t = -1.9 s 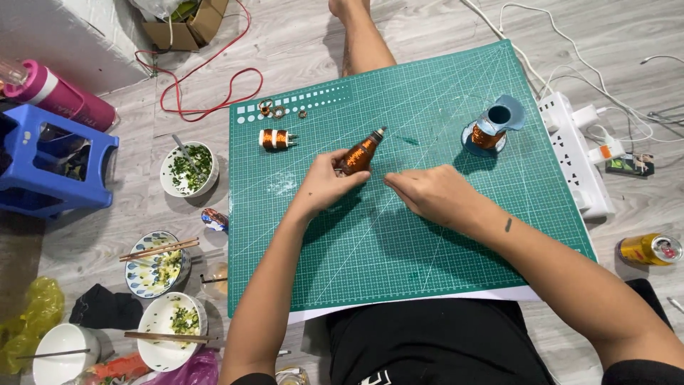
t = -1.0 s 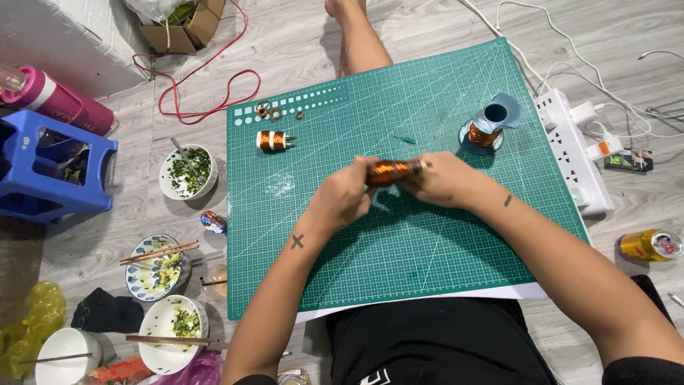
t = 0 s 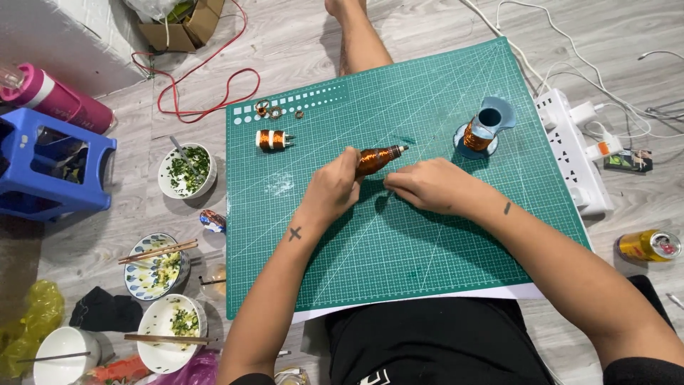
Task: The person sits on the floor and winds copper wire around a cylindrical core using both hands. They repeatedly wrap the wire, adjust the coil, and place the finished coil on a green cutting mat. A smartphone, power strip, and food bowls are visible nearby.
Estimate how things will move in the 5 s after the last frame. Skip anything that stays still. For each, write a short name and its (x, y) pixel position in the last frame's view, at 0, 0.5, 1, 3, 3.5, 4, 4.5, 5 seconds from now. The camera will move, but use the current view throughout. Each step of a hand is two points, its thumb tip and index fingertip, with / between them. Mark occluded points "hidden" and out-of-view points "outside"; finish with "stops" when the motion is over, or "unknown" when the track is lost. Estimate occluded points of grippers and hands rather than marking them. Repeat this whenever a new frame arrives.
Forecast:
copper-wound tapered core: (371, 161) (374, 167) (391, 186) (388, 162) (389, 159) (385, 164) (392, 153) (386, 158)
left hand: (355, 178)/(355, 163) (358, 182)/(361, 166) (373, 192)/(376, 182) unknown
right hand: (397, 185)/(390, 183) (395, 182)/(398, 184) (400, 172)/(402, 171) (378, 176)/(400, 186) (383, 175)/(389, 175) (380, 178)/(387, 179) (385, 164)/(398, 181) (382, 173)/(403, 184)

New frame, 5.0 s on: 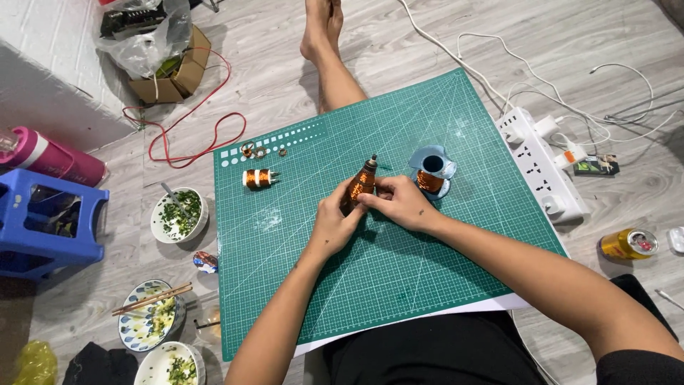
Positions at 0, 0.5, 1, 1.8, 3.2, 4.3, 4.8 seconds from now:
copper-wound tapered core: (361, 187) (362, 191) (361, 191) (333, 177) (223, 169) (374, 206) (385, 222)
blue spool of copper wire: (431, 174) (431, 174) (431, 174) (421, 178) (457, 149) stops
left hand: (368, 205)/(361, 177) (366, 208)/(360, 181) (364, 207)/(358, 182) (345, 188)/(345, 173) (241, 174)/(237, 161) (361, 215)/(368, 190) (373, 225)/(379, 201)
right hand: (358, 202)/(378, 211) (360, 203)/(383, 211) (359, 202)/(384, 210) (404, 158)/(413, 143) (369, 192)/(358, 148) (384, 192)/(366, 191) (383, 181)/(368, 182)

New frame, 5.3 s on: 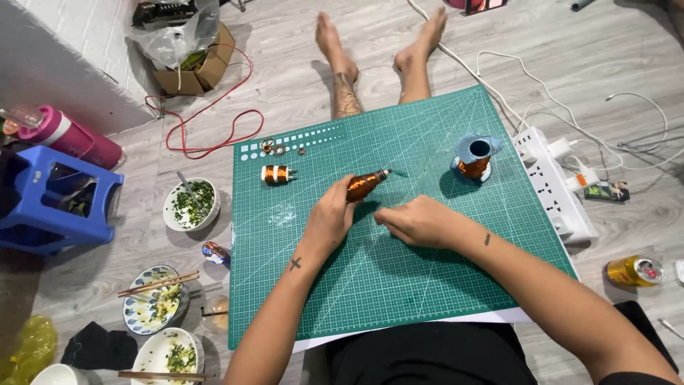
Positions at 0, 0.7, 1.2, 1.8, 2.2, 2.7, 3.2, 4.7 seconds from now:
copper-wound tapered core: (360, 187) (369, 193) (359, 189) (404, 228) (354, 182) (398, 225) (372, 201) (323, 168)
blue spool of copper wire: (474, 159) (474, 159) (474, 159) (474, 159) (474, 159) (474, 159) (424, 176) (473, 169)
left hand: (354, 203)/(352, 173) (358, 199)/(357, 193) (360, 202)/(344, 193) (393, 234)/(391, 221) (359, 197)/(341, 192) (386, 228)/(392, 210) (377, 212)/(372, 183) (333, 176)/(335, 162)
right hand: (387, 221)/(384, 220) (386, 228)/(378, 225) (395, 213)/(387, 219) (404, 193)/(395, 198) (389, 221)/(382, 218) (400, 196)/(396, 196) (409, 185)/(410, 183) (409, 178)/(410, 133)

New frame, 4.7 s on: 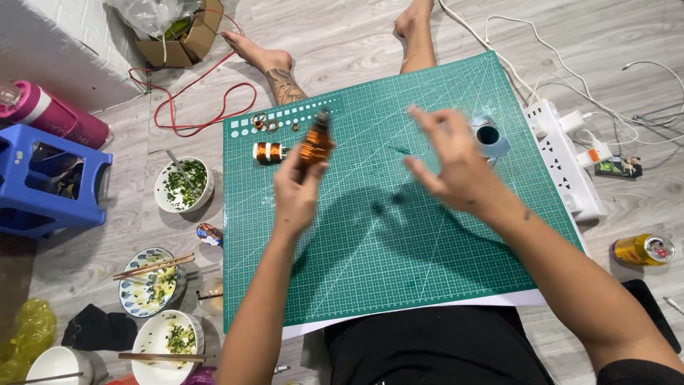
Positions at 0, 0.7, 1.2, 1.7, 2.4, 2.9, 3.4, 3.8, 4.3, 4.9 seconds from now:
copper-wound tapered core: (314, 148) (350, 167) (383, 193) (392, 204) (367, 194) (389, 199) (371, 169) (372, 172) (378, 185) (392, 200)
left hand: (325, 156)/(328, 140) (356, 182)/(343, 157) (376, 201)/(369, 187) (381, 205)/(383, 193) (360, 199)/(359, 190) (382, 209)/(387, 181) (367, 186)/(361, 157) (362, 188)/(359, 161) (367, 191)/(373, 170) (377, 200)/(383, 187)
right hand: (407, 156)/(409, 107) (388, 194)/(378, 192) (402, 192)/(374, 180) (401, 167)/(392, 172) (380, 189)/(377, 192) (394, 182)/(375, 178) (395, 186)/(389, 187) (392, 196)/(396, 193) (388, 190)/(396, 185) (399, 180)/(400, 179)

